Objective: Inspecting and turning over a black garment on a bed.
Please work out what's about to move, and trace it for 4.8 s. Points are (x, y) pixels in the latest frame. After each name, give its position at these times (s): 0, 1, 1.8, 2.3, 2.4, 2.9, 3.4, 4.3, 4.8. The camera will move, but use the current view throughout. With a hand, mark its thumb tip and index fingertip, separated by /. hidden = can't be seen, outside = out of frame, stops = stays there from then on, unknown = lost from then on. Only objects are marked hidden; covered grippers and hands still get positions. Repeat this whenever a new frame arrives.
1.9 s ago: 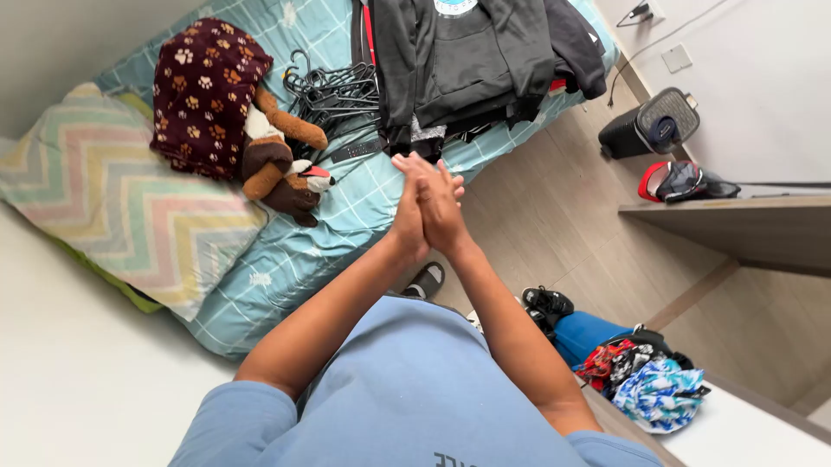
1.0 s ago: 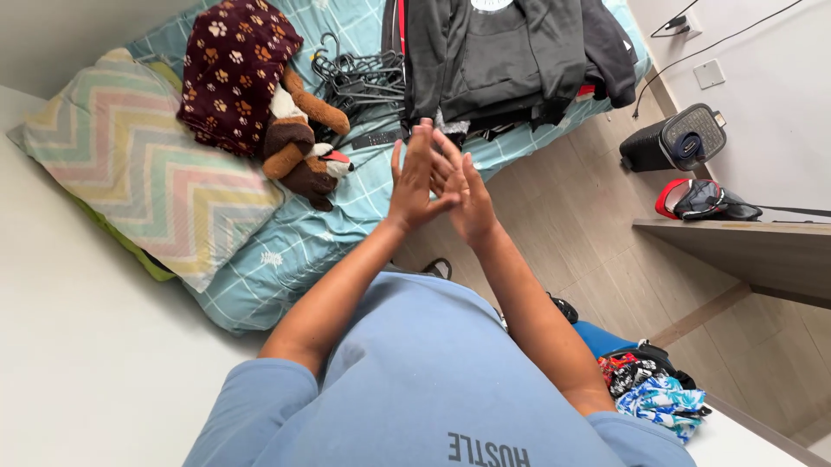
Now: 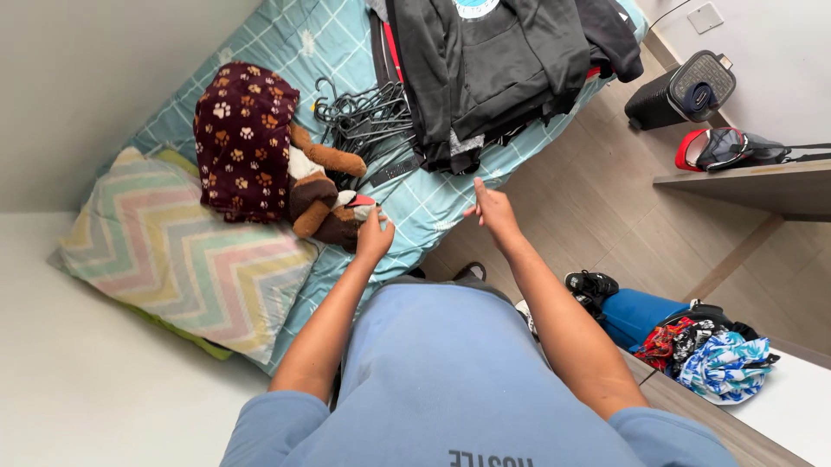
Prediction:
black hoodie with round logo: (488, 65) (488, 65) (488, 65) (488, 65) (488, 65) (488, 65) (488, 65) (468, 81) (468, 99)
left hand: (391, 223)/(380, 208) (425, 169)/(415, 163) (468, 128)/(463, 113) (468, 127)/(467, 113) (471, 125)/(463, 108) (477, 124)/(477, 108) (463, 100)/(468, 99) (470, 138)/(470, 149) (459, 83)/(447, 94)
right hand: (478, 181)/(479, 208) (485, 144)/(483, 140) (500, 95)/(506, 89) (500, 99)/(505, 95) (501, 100)/(505, 96) (494, 102)/(491, 100) (508, 87)/(518, 92) (490, 119)/(491, 121) (489, 169)/(486, 175)

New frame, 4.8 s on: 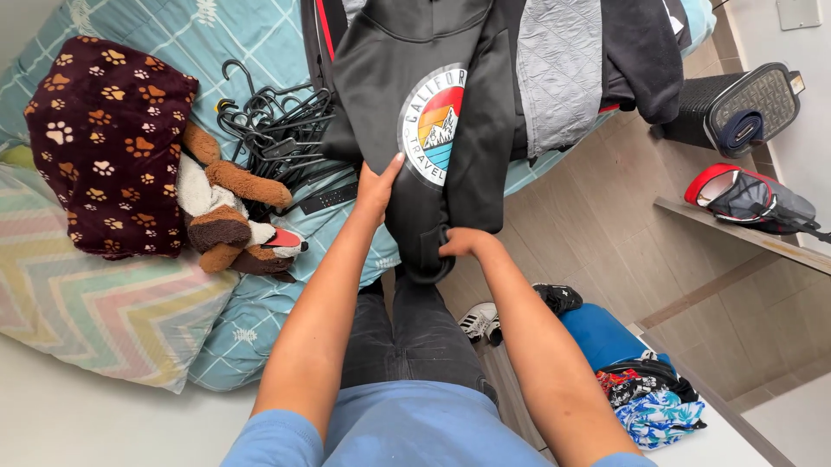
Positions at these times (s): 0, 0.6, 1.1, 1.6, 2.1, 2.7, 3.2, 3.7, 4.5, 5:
black hoodie with round logo: (428, 130) (438, 134) (438, 144) (426, 173) (385, 226) (387, 241) (422, 291) (469, 337) (429, 351) (401, 329)
left hand: (400, 155)/(389, 144) (421, 206)/(408, 213) (398, 185)/(378, 159) (393, 262)/(390, 221) (333, 403)/(342, 369) outside outside outside outside outside
right hand: (432, 257)/(432, 251) (455, 147)/(461, 134) (453, 196)/(453, 192) (431, 274)/(424, 256) (394, 383)/(381, 337) outside/(378, 395) outside outside outside outside

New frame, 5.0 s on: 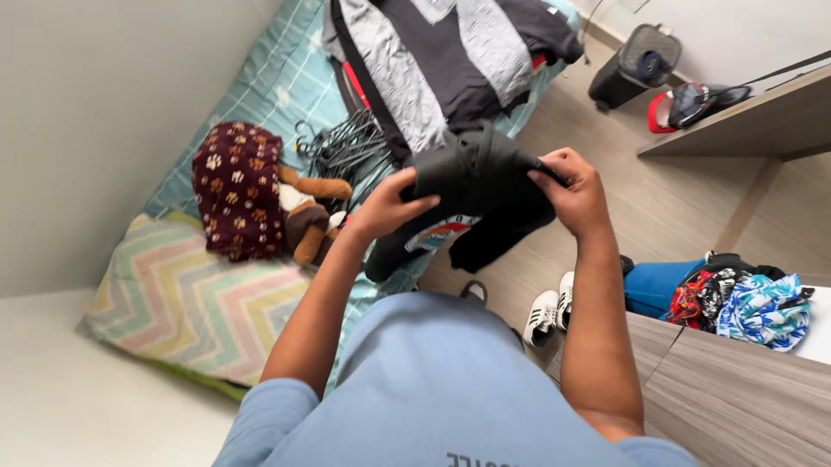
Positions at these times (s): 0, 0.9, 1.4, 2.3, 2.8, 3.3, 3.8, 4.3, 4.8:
black hoodie with round logo: (474, 192) (481, 177) (487, 200) (504, 161) (474, 196) (511, 212) (486, 219) (520, 225) (545, 227)
left hand: (436, 202)/(433, 183) (427, 196)/(439, 178) (423, 206)/(431, 174) (428, 166)/(441, 133) (418, 169)/(446, 153) (454, 212)/(477, 182) (421, 175)/(435, 154) (471, 217)/(499, 204) (485, 191)/(506, 173)
right hand: (529, 173)/(529, 165) (545, 172)/(566, 144) (549, 194)/(560, 171) (535, 227)/(530, 222) (542, 174)/(540, 162) (582, 159)/(570, 170) (554, 230)/(558, 221) (586, 195)/(587, 174) (607, 186)/(579, 173)

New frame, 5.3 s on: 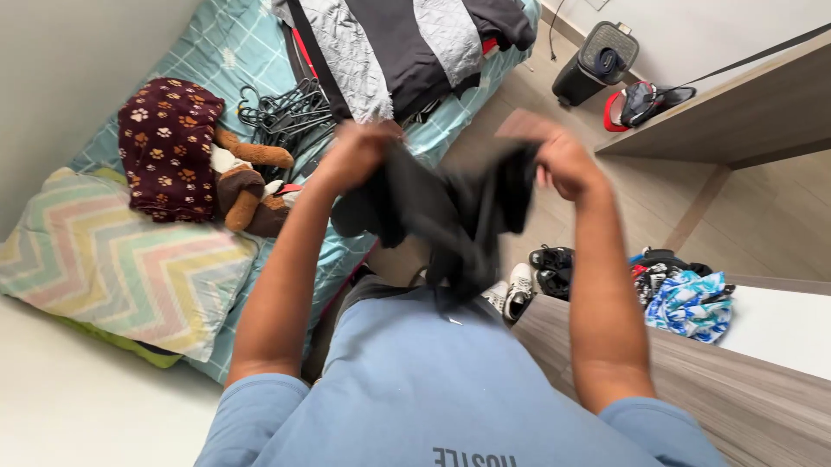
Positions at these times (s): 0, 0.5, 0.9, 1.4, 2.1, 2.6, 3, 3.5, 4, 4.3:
black hoodie with round logo: (444, 208) (433, 207) (428, 174) (434, 253) (449, 189) (430, 169) (412, 147) (367, 138) (368, 119) (368, 151)
left hand: (389, 150)/(399, 146) (383, 163)/(391, 161) (359, 136)/(371, 136) (379, 209)/(379, 207) (389, 207)/(368, 181) (394, 142)/(386, 140) (365, 128)/(358, 127) (368, 155)/(369, 111) (363, 148)/(367, 104) (372, 168)/(374, 134)
right hand: (526, 187)/(494, 176) (512, 217)/(482, 220) (557, 134)/(549, 93) (532, 213)/(519, 209) (538, 146)/(521, 155) (479, 183)/(474, 152) (459, 144)/(459, 120) (374, 149)/(382, 119) (377, 172)/(390, 119) (385, 150)/(395, 115)

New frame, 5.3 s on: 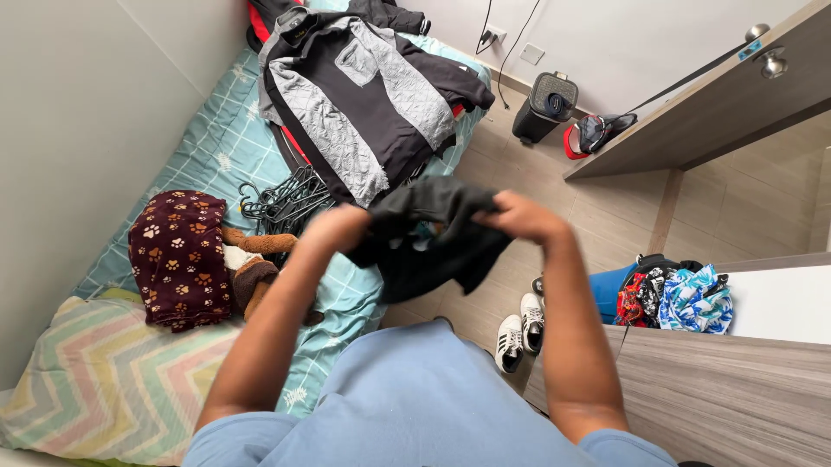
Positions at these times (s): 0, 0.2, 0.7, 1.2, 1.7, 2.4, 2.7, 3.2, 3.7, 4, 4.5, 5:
black hoodie with round logo: (426, 236) (420, 220) (418, 234) (408, 232) (421, 256) (403, 239) (401, 246) (430, 212) (429, 231) (416, 246) (402, 213) (388, 197)
left hand: (361, 233)/(361, 230) (298, 188)/(300, 190) (367, 225)/(376, 221) (310, 191)/(316, 184) (353, 216)/(348, 219) (325, 217)/(330, 216) (326, 214)/(330, 211) (301, 168)/(306, 166) (430, 211)/(425, 205) (436, 217)/(430, 214) (418, 221)/(412, 204) (403, 230)/(421, 205)
right hand: (476, 216)/(476, 216) (533, 181)/(524, 174) (469, 239)/(472, 238) (521, 204)/(501, 188) (501, 241)/(489, 232) (518, 223)/(499, 215) (517, 230)/(499, 223) (552, 182)/(545, 165) (443, 205)/(437, 205) (432, 198)/(428, 202) (422, 199)/(419, 199) (424, 202)/(418, 187)

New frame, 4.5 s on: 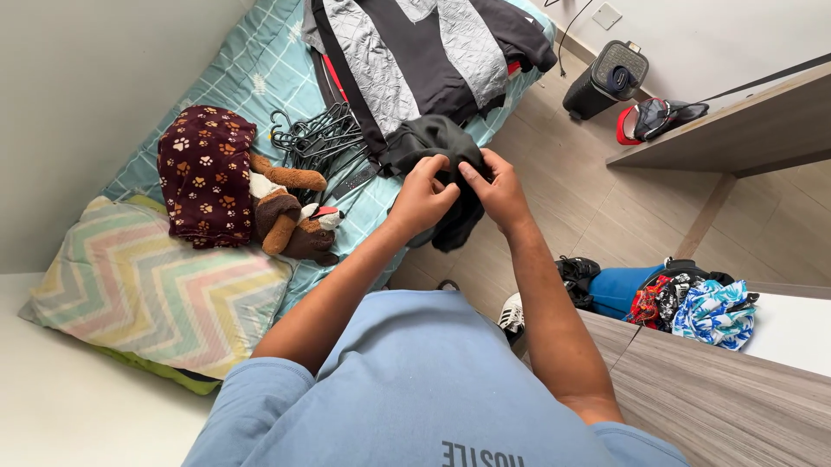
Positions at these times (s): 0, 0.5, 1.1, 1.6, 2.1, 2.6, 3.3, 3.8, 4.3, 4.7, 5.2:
black hoodie with round logo: (439, 175) (428, 156) (442, 198) (438, 177) (414, 128) (456, 218) (446, 147) (459, 191) (451, 187) (474, 176) (461, 196)
left hand: (453, 187)/(450, 168) (437, 194)/(461, 170) (392, 165)/(402, 162) (388, 126)/(379, 116) (377, 64)/(332, 31) (425, 156)/(428, 176) (441, 158)/(433, 151) (433, 193)/(440, 166) (450, 179)/(434, 161) (445, 170)/(441, 146) (456, 180)/(451, 145)
right hand: (464, 164)/(460, 163) (466, 167)/(462, 150) (494, 175)/(475, 168) (488, 181)/(471, 178) (461, 244)/(451, 197) (497, 191)/(489, 183) (509, 159)/(503, 154) (515, 179)/(502, 169) (511, 176)/(511, 162) (510, 190)/(511, 174) (494, 200)/(494, 159)

